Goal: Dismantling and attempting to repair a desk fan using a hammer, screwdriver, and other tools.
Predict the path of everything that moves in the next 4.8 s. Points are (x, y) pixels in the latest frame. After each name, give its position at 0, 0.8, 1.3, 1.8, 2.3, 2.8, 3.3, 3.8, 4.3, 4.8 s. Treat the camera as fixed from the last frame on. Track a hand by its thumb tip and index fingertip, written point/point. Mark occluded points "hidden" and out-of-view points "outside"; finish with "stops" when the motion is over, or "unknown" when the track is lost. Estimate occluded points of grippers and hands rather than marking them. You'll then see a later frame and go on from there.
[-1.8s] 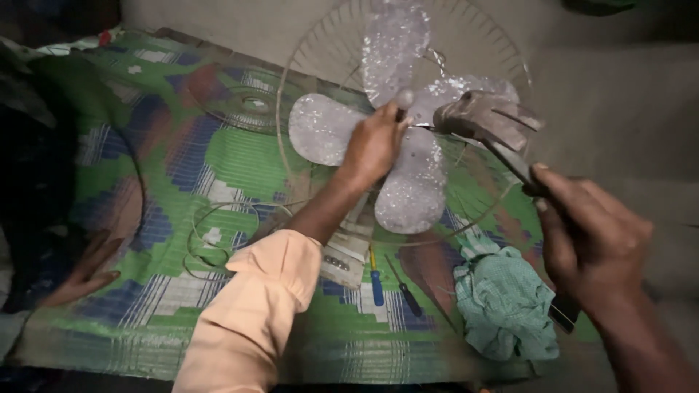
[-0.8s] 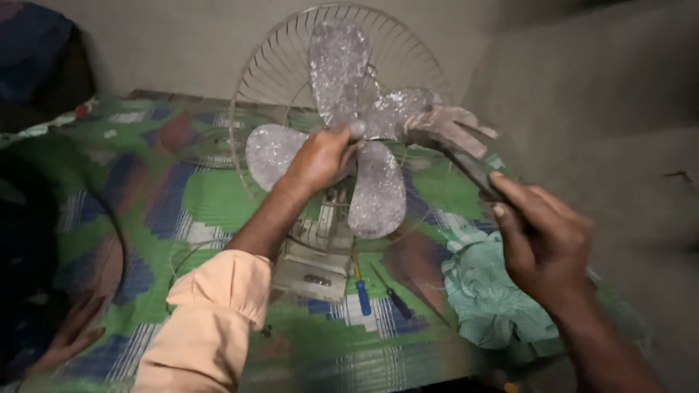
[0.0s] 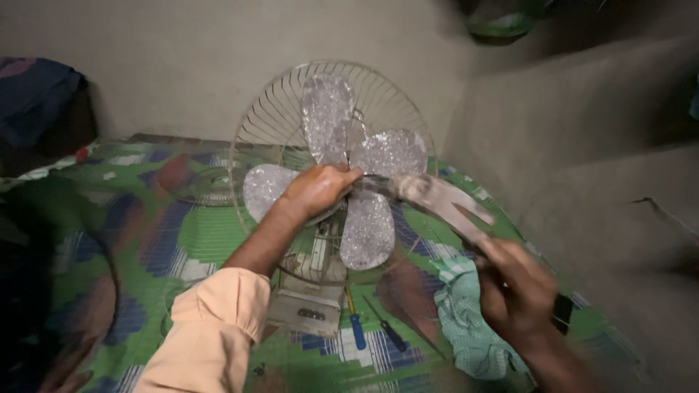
claw hammer: (467, 229) (480, 223) (476, 204) (457, 198) (503, 185) (433, 241) (388, 298) (364, 340) (368, 352) (359, 361)
metal chisel: (366, 181) (351, 169) (314, 140) (351, 156) (360, 162) (346, 236) (370, 306) (363, 338) (367, 345) (358, 349)
left hand: (351, 186)/(356, 178) (346, 179)/(351, 166) (338, 162)/(334, 164) (349, 171)/(342, 161) (347, 175)/(342, 165) (347, 257)/(340, 252) (366, 327)/(360, 319) (383, 381)/(387, 381) (425, 314)/(429, 316) (301, 291)/(307, 292)
right hand: (482, 257)/(486, 240) (488, 248)/(492, 230) (493, 239)/(497, 215) (474, 227)/(477, 203) (513, 233)/(515, 218) (412, 274)/(411, 268) (367, 316)/(374, 309) (374, 340)/(369, 326) (380, 346)/(373, 337) (375, 360)/(373, 344)

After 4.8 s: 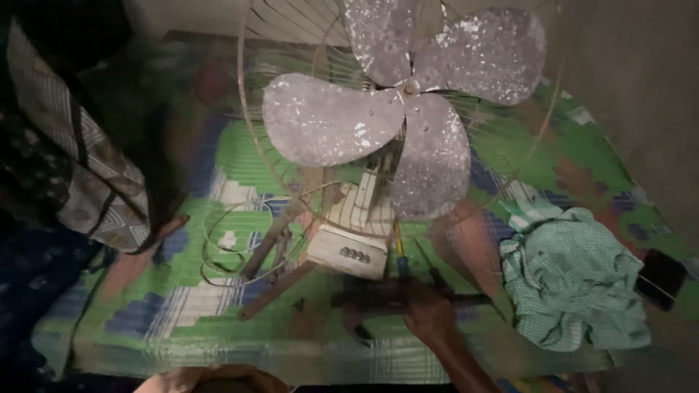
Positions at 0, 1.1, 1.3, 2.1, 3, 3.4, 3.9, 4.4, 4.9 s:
claw hammer: (388, 308) (387, 297) (388, 300) (410, 299) (533, 267) (605, 301) (600, 299) (597, 280) (594, 270)
metal chisel: (388, 295) (387, 294) (389, 294) (364, 280) (395, 92) (427, 122) (412, 139) (452, 138) (454, 134)
left hand: (314, 260)/(324, 258) outside/(660, 313) (574, 352)/(552, 309) (393, 312)/(391, 308) (412, 113)/(397, 93) (416, 123)/(403, 118) (400, 134)/(395, 129) (418, 131)/(420, 129) (425, 131)/(430, 125)
right hand: (405, 309)/(405, 293) (400, 301)/(399, 287) (404, 301)/(401, 287) (403, 311)/(408, 293) (528, 312)/(534, 275) (586, 345)/(614, 306) (583, 344)/(617, 304) (577, 316)/(594, 280) (597, 324)/(607, 291)

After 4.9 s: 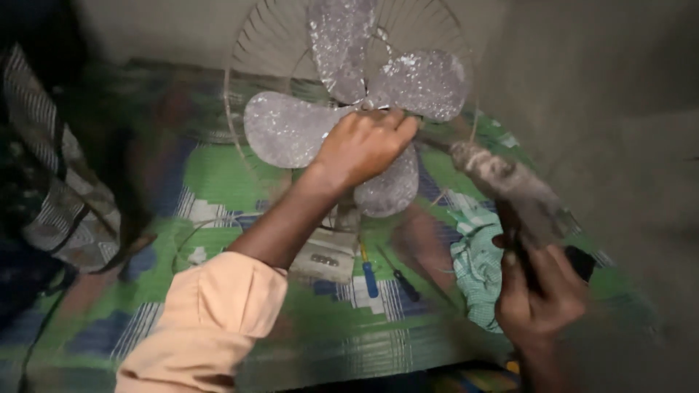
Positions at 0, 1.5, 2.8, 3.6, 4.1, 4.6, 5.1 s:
claw hammer: (516, 224) (609, 144) (547, 174) (549, 167) (534, 189) (559, 180) (429, 277)
metal chisel: (415, 135) (402, 89) (387, 59) (423, 106) (394, 98) (356, 82) (286, 252)
left hand: (393, 134)/(397, 129) (396, 100)/(383, 91) (390, 77)/(382, 62) (398, 106)/(411, 93) (383, 99)/(393, 86) (351, 101)/(355, 81) (302, 260)/(298, 255)
right hand: (520, 260)/(525, 238) (573, 197)/(577, 169) (546, 218)/(557, 188) (566, 210)/(578, 181) (538, 222)/(549, 199) (554, 222)/(565, 195) (434, 281)/(437, 268)

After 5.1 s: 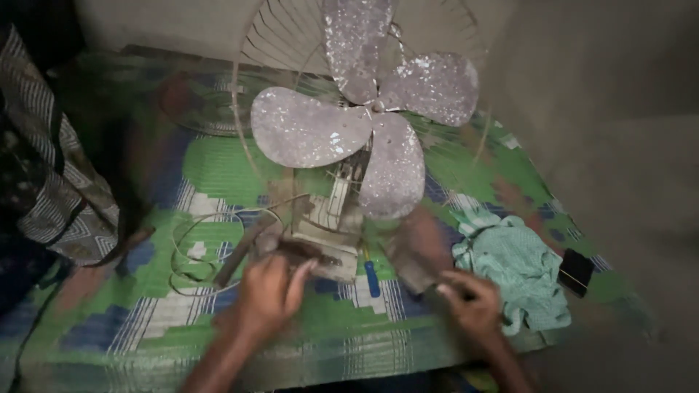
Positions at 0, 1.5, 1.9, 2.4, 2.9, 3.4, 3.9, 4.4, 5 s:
claw hammer: (437, 282) (370, 299) stops
metal chisel: (293, 255) (309, 289) stops
desk fan: (364, 118) (364, 118) (371, 127) (361, 164) (363, 169) (365, 174) (365, 135) (369, 131) (374, 133)
left hand: (309, 264)/(304, 258) (264, 160)/(239, 138) (275, 138)/(262, 129) (252, 214)/(248, 206) (249, 214)/(246, 205) (260, 218)/(252, 208) (302, 184)/(280, 165) (316, 172)/(286, 144) (304, 172)/(278, 150)
right hand: (442, 286)/(445, 273) (461, 239)/(464, 236) (481, 172)/(476, 168) (471, 202)/(469, 199) (473, 208)/(468, 208) (454, 213)/(489, 201) (415, 239)/(421, 228) (416, 284)/(419, 279) (396, 293)/(398, 279)

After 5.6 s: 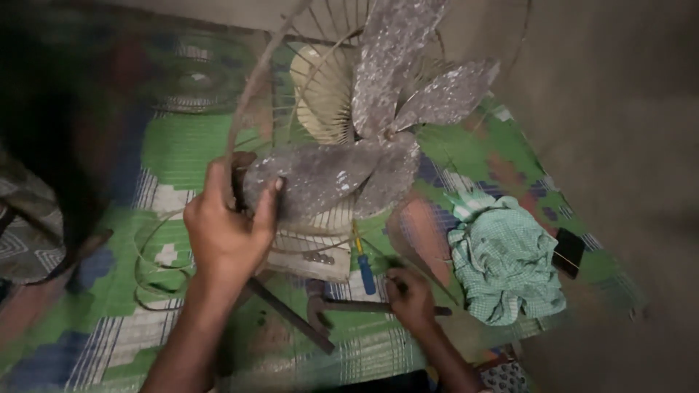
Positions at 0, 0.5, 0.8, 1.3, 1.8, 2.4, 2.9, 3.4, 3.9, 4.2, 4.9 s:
desk fan: (363, 140) (364, 147) (362, 146) (368, 147) (370, 148) (366, 149) (369, 151) (368, 151) (368, 150) (367, 151) (357, 157)
blue and yellow screwdriver: (363, 260) (384, 263) (455, 298) (431, 257) (433, 254) (439, 263) (440, 262) (435, 261) (424, 256) (421, 254) (456, 271)
black-handled screwdriver: (387, 260) (393, 267) (397, 272) stops
left hand: (274, 183)/(246, 157) (271, 198)/(242, 176) (286, 212)/(259, 192) (298, 215)/(266, 192) (303, 221)/(274, 195) (304, 227)/(275, 201) (304, 232)/(277, 208) (305, 231)/(279, 210) (305, 234)/(277, 212) (302, 234)/(274, 214) (265, 236)/(240, 217)
right hand: (390, 282)/(392, 273) (396, 286)/(391, 267) (471, 346)/(464, 320) (450, 325)/(454, 298) (452, 320)/(455, 289) (454, 330)/(467, 302) (456, 332)/(466, 300) (451, 329)/(461, 301) (441, 323)/(442, 292) (435, 317)/(437, 286) (468, 331)/(471, 300)

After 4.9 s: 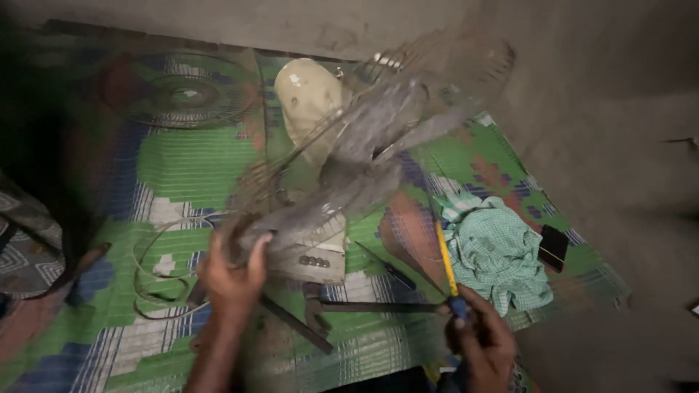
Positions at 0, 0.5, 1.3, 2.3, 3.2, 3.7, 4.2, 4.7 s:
desk fan: (349, 158) (337, 168) (348, 174) (339, 177) (341, 174) (348, 178) stops
blue and yellow screwdriver: (447, 262) (416, 287) (422, 276) (421, 292) (422, 287) (432, 291) (424, 288) (421, 289)
left hand: (265, 236)/(240, 219) (248, 242)/(209, 236) (324, 235)/(290, 212) (328, 227)/(323, 222) (329, 237)/(331, 230) (338, 233)/(335, 223) (338, 230)/(340, 223) (340, 230)/(343, 225)
right hand: (461, 319)/(462, 290) (447, 348)/(448, 323) (463, 342)/(461, 314) (462, 359)/(462, 340) (458, 360)/(458, 340) (466, 364)/(470, 346) (458, 363)/(460, 342) (454, 363)/(454, 341)

